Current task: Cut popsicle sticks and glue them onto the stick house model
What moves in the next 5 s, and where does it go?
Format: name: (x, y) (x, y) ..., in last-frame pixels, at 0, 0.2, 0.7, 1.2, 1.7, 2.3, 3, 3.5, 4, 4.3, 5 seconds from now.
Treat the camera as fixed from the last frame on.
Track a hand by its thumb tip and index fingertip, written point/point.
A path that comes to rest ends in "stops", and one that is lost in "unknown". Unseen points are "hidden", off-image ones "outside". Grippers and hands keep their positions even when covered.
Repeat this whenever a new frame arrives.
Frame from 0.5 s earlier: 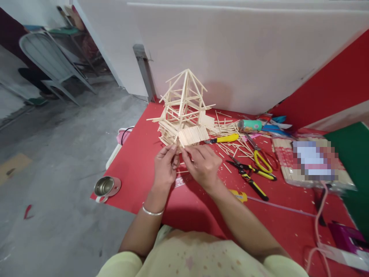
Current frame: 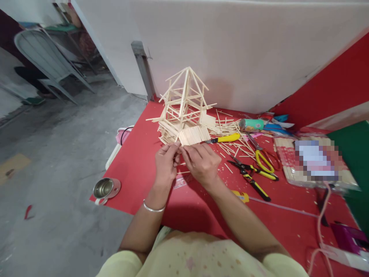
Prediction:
short wooden stick piece: (178, 144) (178, 143) (180, 142) (178, 143) (213, 166) (226, 164) (232, 161) (234, 159) (232, 154) stops
black and yellow cutting pliers: (249, 173) (249, 173) (249, 173) (249, 173) (251, 173) (252, 172) (243, 168) (243, 167) (242, 161) stops
left hand: (179, 143)/(178, 149) (179, 143)/(178, 151) (181, 142)/(179, 153) (180, 146)/(179, 152) (216, 171)/(211, 171) (231, 168)/(225, 164) (238, 162)/(238, 164) (239, 161)/(239, 163) (240, 152)/(233, 154) (237, 154)/(233, 154) (237, 154)/(233, 157)
right hand: (184, 153)/(183, 150) (183, 153)/(182, 149) (184, 152)/(183, 148) (185, 155)/(184, 150) (250, 180)/(251, 169) (256, 181)/(261, 173) (247, 180)/(247, 163) (248, 178)/(245, 166) (244, 169)/(240, 165) (245, 171)/(243, 164) (243, 172)/(243, 166)

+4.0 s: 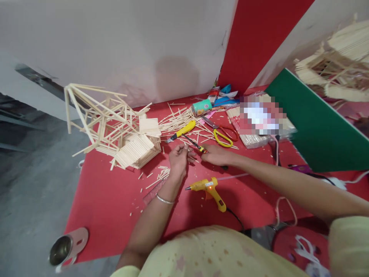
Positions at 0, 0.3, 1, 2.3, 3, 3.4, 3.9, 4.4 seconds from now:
short wooden stick piece: (186, 147) (184, 147) (185, 147) (190, 163) (171, 156) (169, 154) (165, 155) (173, 156)
black and yellow cutting pliers: (200, 148) (197, 149) (198, 150) (208, 153) stops
yellow utility knife: (184, 130) (184, 130) (184, 130) (184, 130) (179, 134) (184, 128) (183, 129) (192, 155)
left hand: (191, 143)/(189, 146) (189, 146)/(187, 147) (190, 146)/(189, 149) (194, 164)/(193, 162) (176, 157)/(174, 156) (172, 156)/(171, 154) (167, 156)/(168, 155) (176, 155)/(177, 155)
right hand: (204, 156)/(201, 152) (204, 158)/(202, 150) (203, 159)/(203, 152) (197, 150)/(198, 155) (185, 135)/(182, 133) (187, 130)/(186, 128) (184, 133)/(183, 127) (194, 160)/(188, 148)

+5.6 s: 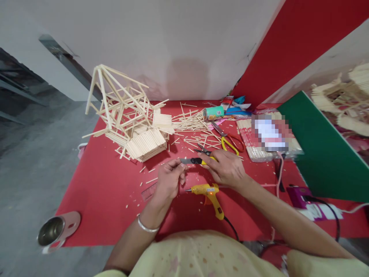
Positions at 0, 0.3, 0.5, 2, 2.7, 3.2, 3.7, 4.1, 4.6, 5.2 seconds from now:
short wooden stick piece: (183, 162) (180, 164) (175, 163) (125, 161) (126, 156) (126, 155) (127, 154) (126, 154) (126, 159) (171, 175)
yellow utility knife: (202, 162) (208, 142) (208, 143) (214, 146) stops
left hand: (187, 165)/(184, 166) (182, 168)/(179, 166) (179, 166)/(178, 164) (123, 162)/(129, 167) (125, 156)/(128, 165) (128, 154)/(130, 163) (127, 155)/(130, 164) (128, 155)/(130, 164) (127, 161)/(130, 166) (175, 179)/(173, 176)
right hand: (211, 160)/(206, 150) (215, 146)/(213, 137) (207, 147)/(208, 138) (137, 174)/(125, 169) (135, 168)/(128, 162) (134, 165)/(131, 159) (134, 164)/(132, 158) (134, 164)/(130, 158) (136, 172)/(129, 166) (210, 174)/(209, 170)

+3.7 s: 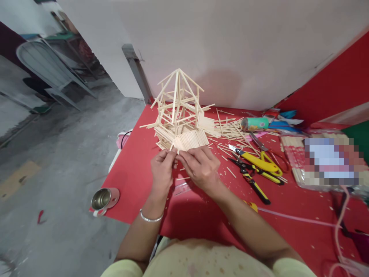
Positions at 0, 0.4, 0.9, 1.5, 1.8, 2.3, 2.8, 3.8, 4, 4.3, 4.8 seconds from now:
short wooden stick piece: (176, 148) (175, 149) (175, 153) (214, 178) (228, 181) (227, 174) (228, 171) (230, 169) (229, 169) (228, 170) (233, 171)
black and yellow cutting pliers: (248, 172) (248, 172) (248, 172) (248, 172) (248, 172) (248, 172) (247, 172) (260, 170) stops
yellow utility knife: (253, 158) (253, 158) (253, 158) (253, 158) (253, 158) (250, 156) (254, 159) (251, 178) (251, 178) (250, 178) (257, 179)
left hand: (176, 149)/(176, 158) (177, 149)/(176, 158) (177, 155)/(176, 160) (219, 182)/(214, 179) (234, 187)/(227, 181) (235, 178)/(228, 174) (234, 176)/(229, 171) (235, 170)/(232, 174) (234, 170)/(231, 175) (233, 172)/(231, 177) (237, 173)/(234, 177)
right hand: (181, 159)/(181, 152) (181, 159)/(179, 153) (182, 166)/(178, 160) (252, 187)/(249, 183) (270, 181)/(270, 173) (261, 165)/(257, 157) (257, 187)/(255, 167) (254, 185)/(249, 169) (254, 184)/(250, 169) (253, 184)/(249, 170) (266, 185)/(258, 171)

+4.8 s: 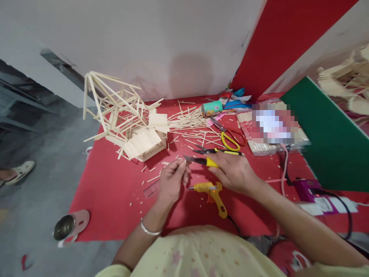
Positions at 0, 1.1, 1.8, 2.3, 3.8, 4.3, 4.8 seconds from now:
short wooden stick piece: (184, 161) (182, 169) (177, 166) (177, 167) (175, 166) (172, 171) (170, 179)
yellow utility knife: (208, 162) (206, 169) (201, 168) (200, 169) (196, 163) (194, 168) (220, 139)
left hand: (186, 162)/(188, 166) (186, 169)/(189, 174) (181, 166)/(181, 167) (182, 167)/(181, 167) (179, 168)/(176, 167) (178, 172)/(178, 171) (174, 179)/(173, 176)
right hand: (212, 166)/(208, 154) (208, 175)/(204, 163) (203, 175)/(201, 163) (201, 176)/(199, 163) (198, 170)/(193, 157) (196, 175)/(192, 161) (215, 145)/(216, 135)

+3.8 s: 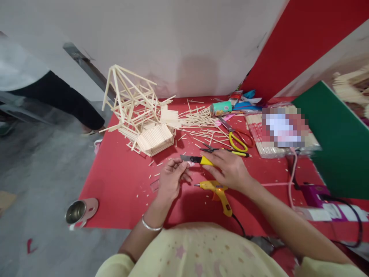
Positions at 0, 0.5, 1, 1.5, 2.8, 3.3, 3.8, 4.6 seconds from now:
short wooden stick piece: (184, 161) (181, 166) (181, 173) (178, 161) (136, 153) (136, 147) stops
yellow utility knife: (204, 160) (202, 165) (228, 138) (217, 146) stops
left hand: (188, 163)/(185, 162) (188, 166)/(187, 166) (185, 172)/(183, 170) (179, 161)/(179, 161) (137, 153)/(140, 155) (136, 148)/(137, 155) stops
right hand: (206, 166)/(203, 153) (205, 171)/(201, 158) (224, 144)/(225, 134) (204, 169)/(201, 165) (147, 163)/(137, 157) (145, 158)/(141, 152) stops

